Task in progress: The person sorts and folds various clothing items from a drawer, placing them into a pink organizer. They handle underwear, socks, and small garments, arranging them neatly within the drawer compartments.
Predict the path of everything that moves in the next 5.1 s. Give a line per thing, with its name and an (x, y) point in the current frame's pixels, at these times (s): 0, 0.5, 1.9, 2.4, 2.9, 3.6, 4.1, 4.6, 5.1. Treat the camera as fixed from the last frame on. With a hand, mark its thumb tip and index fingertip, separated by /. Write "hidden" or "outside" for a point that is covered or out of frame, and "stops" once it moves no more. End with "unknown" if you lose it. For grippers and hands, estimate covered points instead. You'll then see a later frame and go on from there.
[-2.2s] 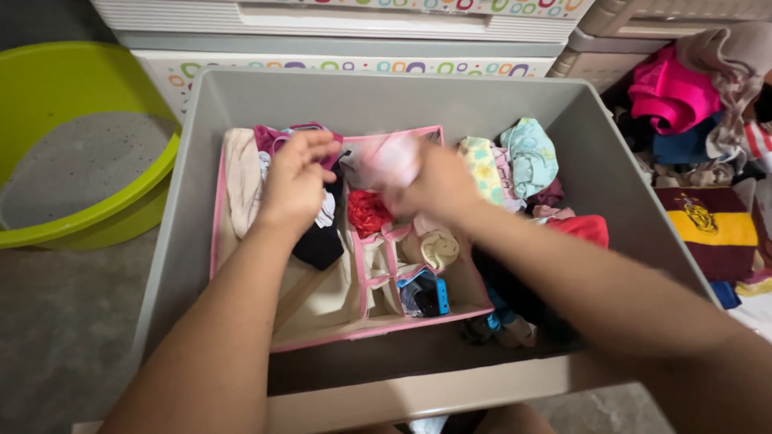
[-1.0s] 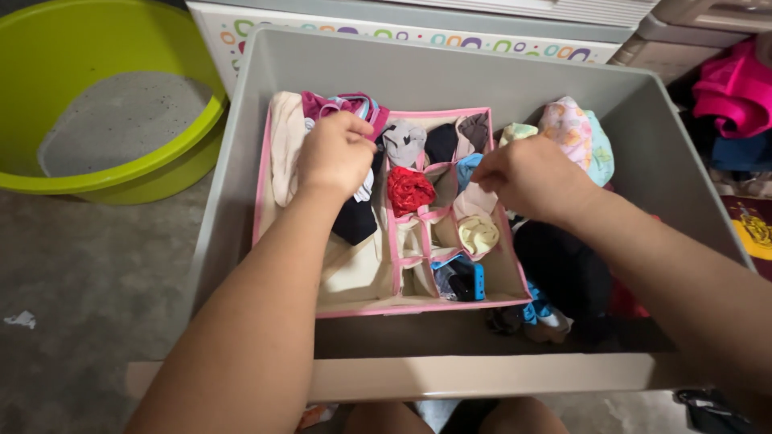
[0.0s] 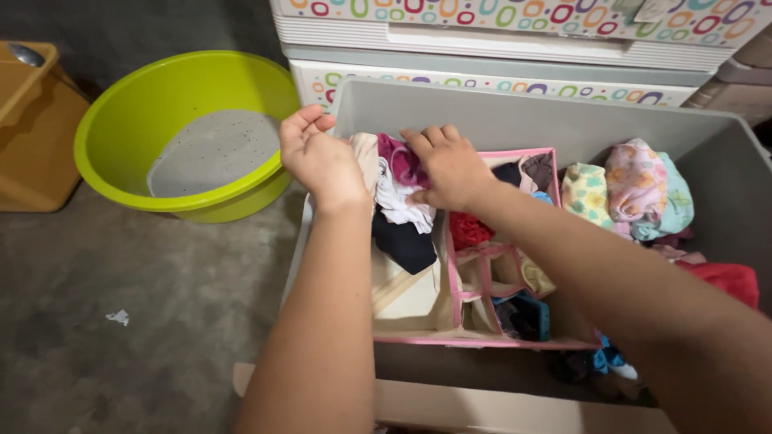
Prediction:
magenta underwear: (403, 162) (505, 92) (408, 293) (428, 292) outside outside stops
white garment: (402, 203) (402, 203) (436, 163) (715, 101) outside outside outside stops
beige rolled garment: (365, 157) (365, 157) (365, 157) (365, 157) (365, 157) (365, 157) (407, 292) (493, 208) (708, 100)
black folded garment: (404, 244) (404, 244) (404, 244) (404, 244) (404, 244) (404, 244) (404, 244) (404, 244) (388, 238)
left hand: (322, 139)/(319, 111) (352, 133)/(351, 106) (364, 117)/(368, 116) (422, 267)/(411, 257) (641, 230)/(577, 241) (480, 229)/(466, 212) (393, 275)/(382, 261) (449, 198)/(453, 195) (395, 250)/(359, 239)
right hand: (413, 196)/(406, 134) (527, 80)/(520, 80) (459, 164)/(440, 162) (715, 114)/(679, 92) (731, 300)/(748, 292) (663, 286)/(665, 270) (457, 253)/(447, 247) (464, 226)/(451, 214) (678, 110)/(726, 122)

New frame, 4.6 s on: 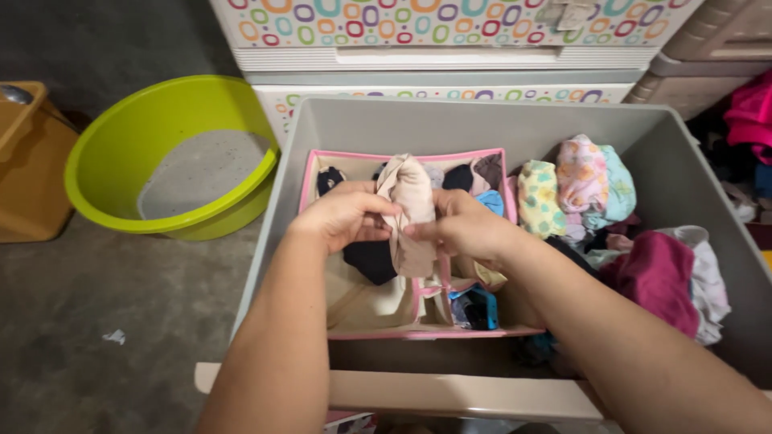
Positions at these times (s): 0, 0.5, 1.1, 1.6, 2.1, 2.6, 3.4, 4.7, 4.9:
beige rolled garment: (410, 215) (629, 93) (631, 160) stops
black folded garment: (370, 259) (361, 244) (368, 160) (570, 173) (649, 310) stops
black and gray socks: (381, 186) (381, 186) (381, 186) (381, 186) (381, 186) (381, 186) (432, 174) (686, 273) (686, 261)
black and beige patterned socks: (329, 181) (329, 181) (335, 189) (340, 195) (339, 202) (333, 195) (342, 194) (576, 220) (599, 231)
left hand: (395, 205)/(401, 201) (367, 255)/(333, 247) (337, 162)/(366, 159) (337, 171)/(338, 166) (353, 232)/(318, 213) (360, 220)/(357, 204) (373, 227)/(365, 222) (530, 244)/(525, 237) (542, 252)/(542, 231)
right hand: (409, 230)/(399, 219) (611, 102)/(658, 110) (454, 185)/(450, 181) (570, 175)/(592, 129) (632, 306)/(681, 215) (444, 201)/(437, 176) (462, 168)/(451, 169) (723, 255)/(721, 245) (752, 269)/(749, 253)

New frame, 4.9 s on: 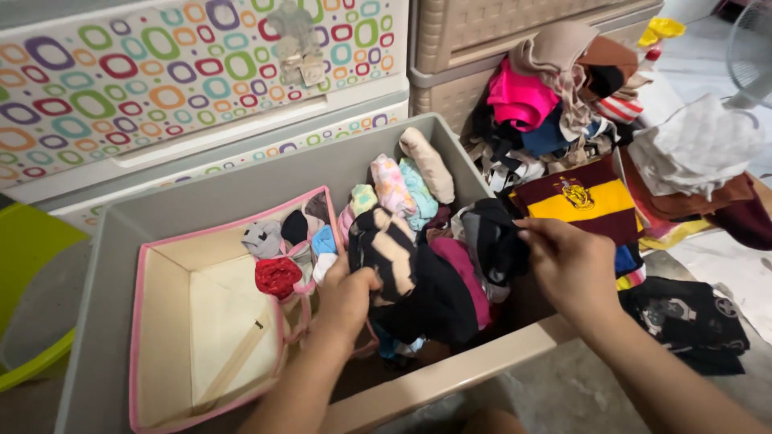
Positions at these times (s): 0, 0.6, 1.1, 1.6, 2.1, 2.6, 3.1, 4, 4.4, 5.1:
black and gray socks: (495, 241) (510, 245) (491, 259) (503, 284) stops
black and beige patterned socks: (384, 253) (394, 257) (384, 269) (357, 299) stops
red lace underwear: (277, 276) (277, 276) (277, 276) (277, 276) (277, 276) (277, 276) (298, 265) (299, 195) (298, 194) (282, 189)
left hand: (372, 276)/(375, 254) (388, 277)/(365, 239) (395, 282)/(350, 251) (292, 270)/(292, 269) (278, 315)/(276, 309) (73, 401)/(60, 396) (141, 327)/(144, 307) (265, 266)/(264, 256) (260, 265)/(249, 237) (254, 265)/(254, 255)
right hand: (529, 237)/(525, 224) (544, 233)/(535, 227) (512, 243)/(508, 230) (425, 286)/(417, 252) (385, 271)/(383, 244) (298, 250)/(293, 242) (307, 261)/(304, 240) (326, 169)/(304, 156) (329, 169)/(314, 152) (315, 171)/(299, 154)

